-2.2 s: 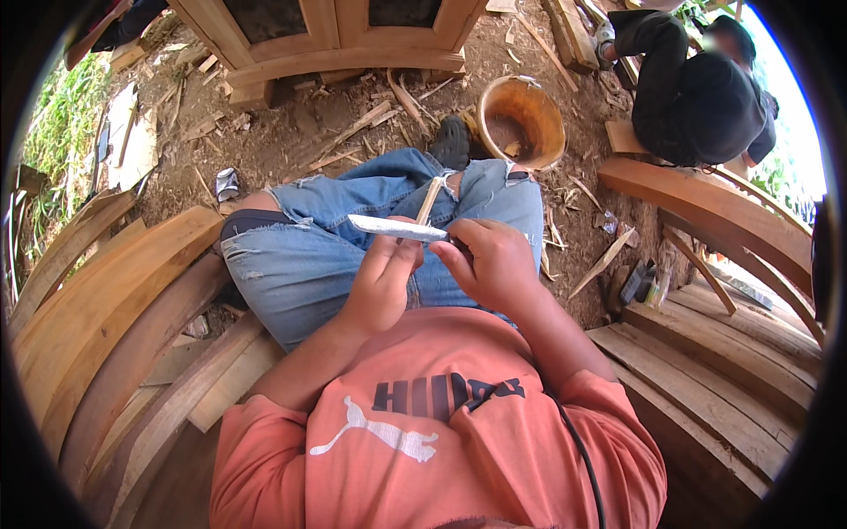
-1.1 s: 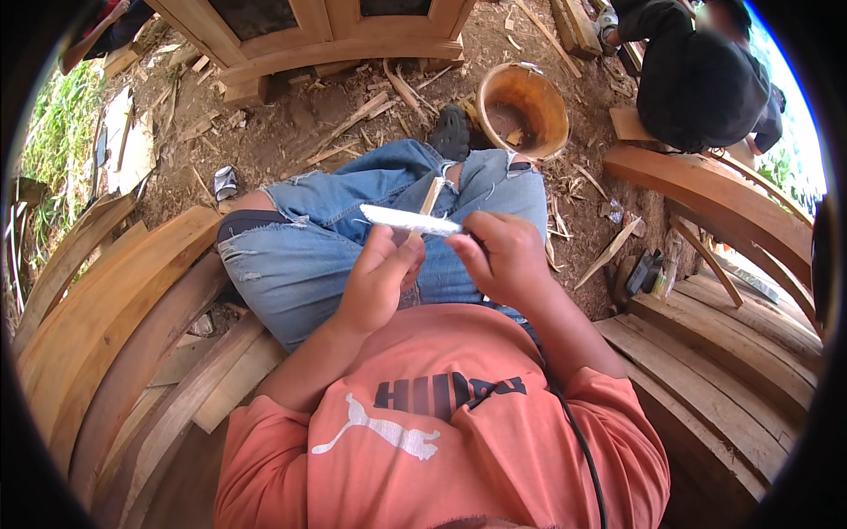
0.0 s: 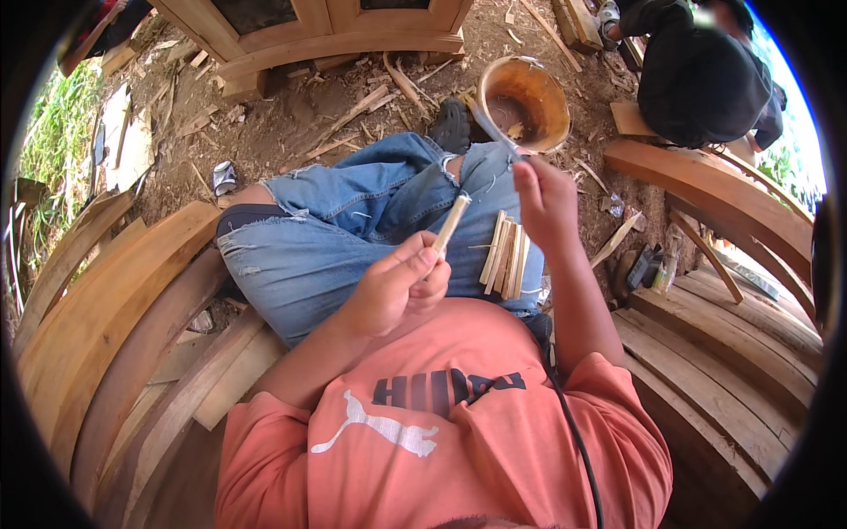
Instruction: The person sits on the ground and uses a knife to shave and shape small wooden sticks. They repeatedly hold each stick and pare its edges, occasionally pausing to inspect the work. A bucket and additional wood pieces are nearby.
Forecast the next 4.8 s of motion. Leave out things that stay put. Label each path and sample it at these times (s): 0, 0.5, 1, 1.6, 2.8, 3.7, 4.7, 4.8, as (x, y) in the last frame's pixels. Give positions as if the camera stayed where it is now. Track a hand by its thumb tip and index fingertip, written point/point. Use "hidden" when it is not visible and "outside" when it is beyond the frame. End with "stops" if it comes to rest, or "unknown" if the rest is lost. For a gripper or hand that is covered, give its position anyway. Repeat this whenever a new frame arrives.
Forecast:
knife with steel blade: (495, 132) (411, 223) (572, 94) (393, 249) (398, 225) (403, 199) (374, 241) (395, 204)
small pale wooden stick: (450, 225) (438, 211) (401, 214) (430, 217) (420, 218) (419, 211) (402, 224) (397, 224)
left hand: (430, 251)/(443, 266) (423, 236)/(441, 245) (386, 233)/(401, 244) (414, 243)/(427, 250) (402, 246)/(417, 260) (398, 232)/(416, 246) (385, 248)/(407, 248) (387, 250)/(406, 249)
right hand: (508, 168)/(518, 187) (439, 232)/(460, 227) (573, 126)/(571, 144) (427, 254)/(452, 244) (440, 217)/(464, 215) (434, 205)/(467, 199) (412, 245)/(442, 241) (418, 235)/(451, 234)

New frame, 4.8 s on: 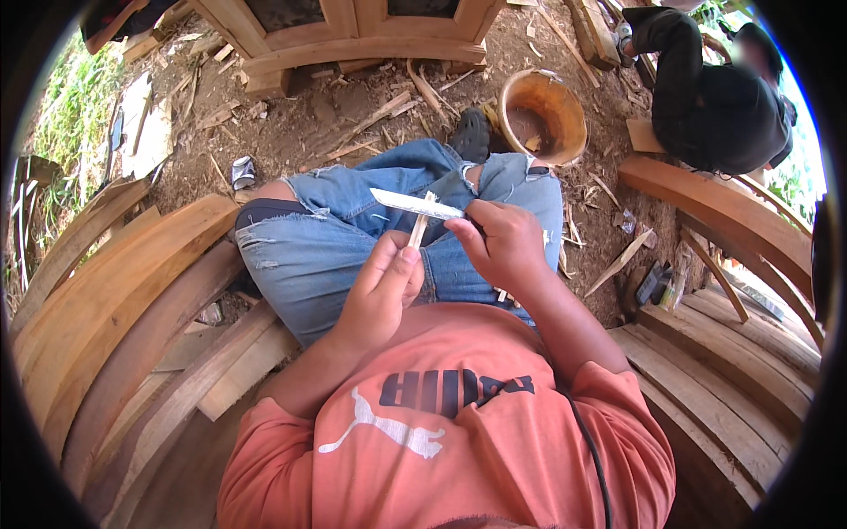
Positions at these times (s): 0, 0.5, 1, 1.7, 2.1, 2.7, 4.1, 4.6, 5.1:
knife with steel blade: (418, 205) (412, 210) (394, 243) (393, 230) (390, 236) (432, 182) (388, 239) (464, 146) (414, 205)
small pale wooden stick: (420, 225) (414, 227) (425, 219) (423, 208) (422, 208) (416, 218) (423, 216) (421, 227) (422, 228)
right hand: (439, 236)/(471, 238) (438, 239)/(469, 241) (435, 244)/(466, 243) (429, 241)/(464, 239) (428, 249)/(466, 247) (448, 225)/(483, 225) (429, 240)/(464, 240) (477, 192)/(499, 202) (438, 237)/(471, 237)

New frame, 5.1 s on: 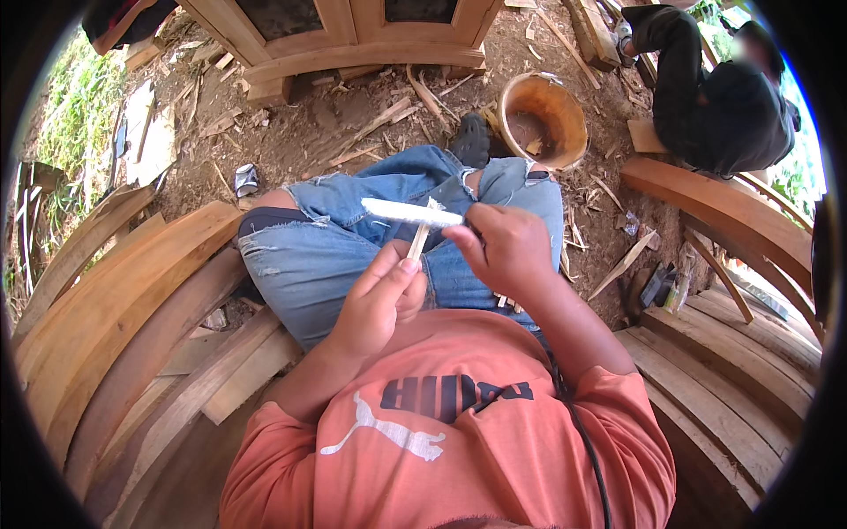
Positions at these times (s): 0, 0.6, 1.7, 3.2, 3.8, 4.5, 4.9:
knife with steel blade: (413, 213) (428, 189) (392, 249) (413, 202) (429, 220) (498, 119) (425, 192)
left hand: (406, 261)/(429, 259) (411, 263)/(426, 268) (413, 262)/(431, 260) (412, 251)/(422, 259) (416, 270)/(420, 275) (393, 263)/(400, 270) (402, 257)/(410, 260)
right hand: (437, 245)/(470, 244) (446, 232)/(481, 236) (431, 251)/(470, 251) (450, 217)/(481, 215) (448, 236)/(453, 215) (499, 170)/(503, 164) (432, 234)/(435, 224)

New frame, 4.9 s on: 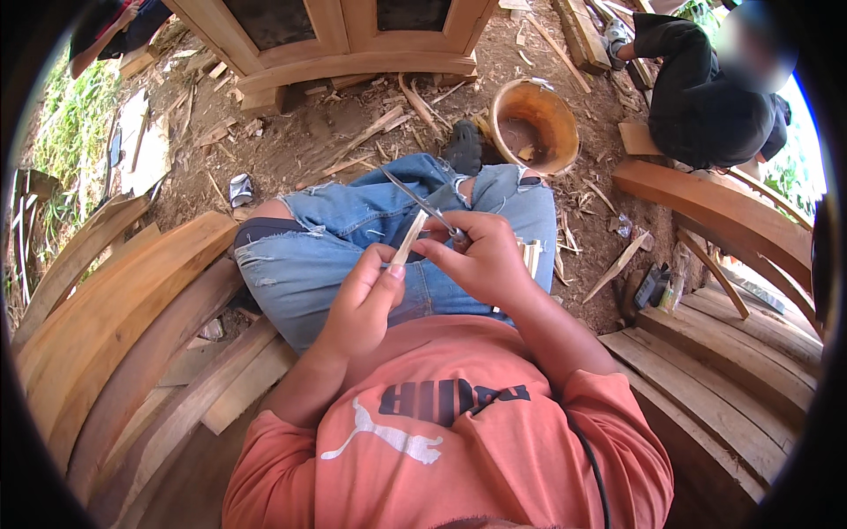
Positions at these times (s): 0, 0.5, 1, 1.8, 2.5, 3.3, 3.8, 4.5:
knife with steel blade: (420, 201) (398, 208) (450, 216) (392, 242) (352, 309) (495, 146) stops
small pale wooden stick: (409, 239) (408, 245) (413, 243) (405, 225) (348, 198) (236, 175) (365, 176) (379, 176)
left hand: (398, 265)/(406, 268) (402, 263)/(400, 264) (402, 265)/(400, 266) (394, 245)/(403, 256) (343, 215)/(353, 221) (251, 193)/(260, 204) (356, 187)/(365, 196) (380, 193)/(379, 198)
right hand: (427, 242)/(430, 231) (425, 244)/(427, 243) (428, 238)/(429, 241) (421, 257)/(422, 246) (396, 306)/(394, 295) (505, 174)/(519, 177) (508, 177)/(516, 172) (510, 175)/(516, 170)

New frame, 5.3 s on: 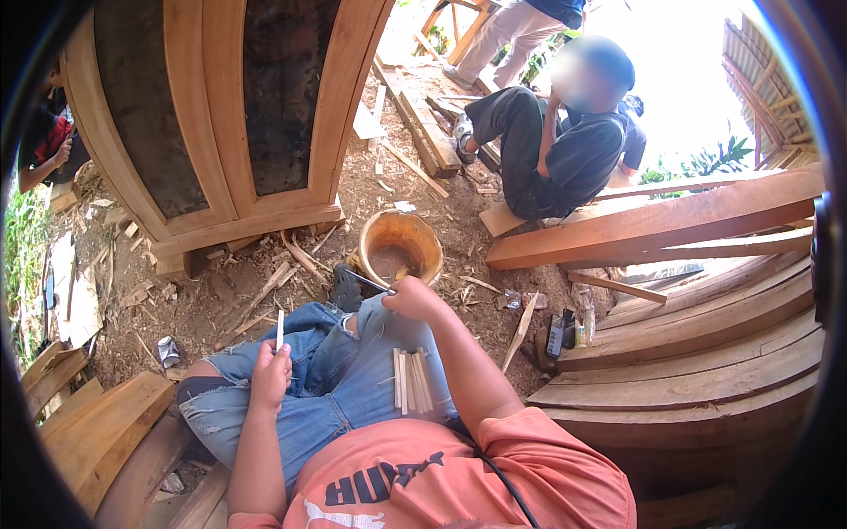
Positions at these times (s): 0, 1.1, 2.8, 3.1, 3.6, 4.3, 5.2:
small pale wooden stick: (281, 331) hidden (192, 309) stops

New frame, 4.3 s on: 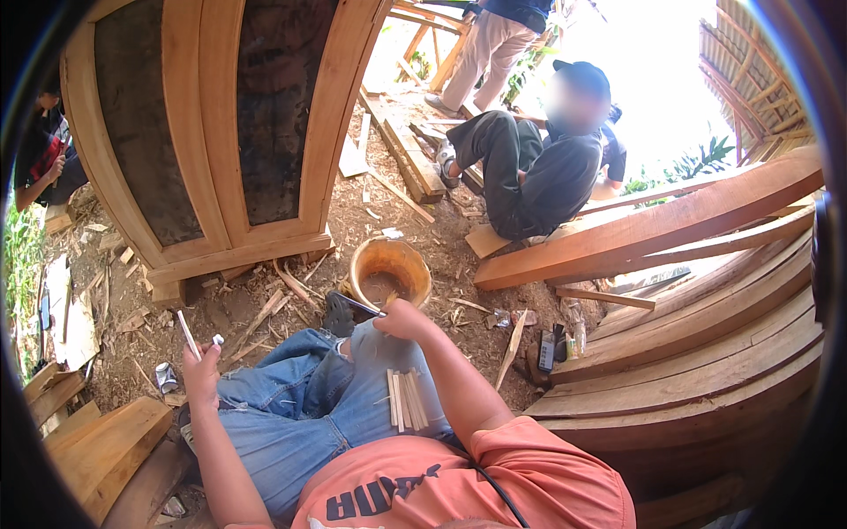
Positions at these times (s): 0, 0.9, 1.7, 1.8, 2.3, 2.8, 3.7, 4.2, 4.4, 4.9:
knife with steel blade: (359, 305) (359, 306) (403, 229) (425, 212) (415, 251) (356, 292) stops
right hand: (378, 324)/(384, 321) (378, 324)/(383, 321) (413, 259)/(426, 240) (431, 237)/(449, 214) (415, 269)/(422, 255) (365, 320)/(374, 317) stops

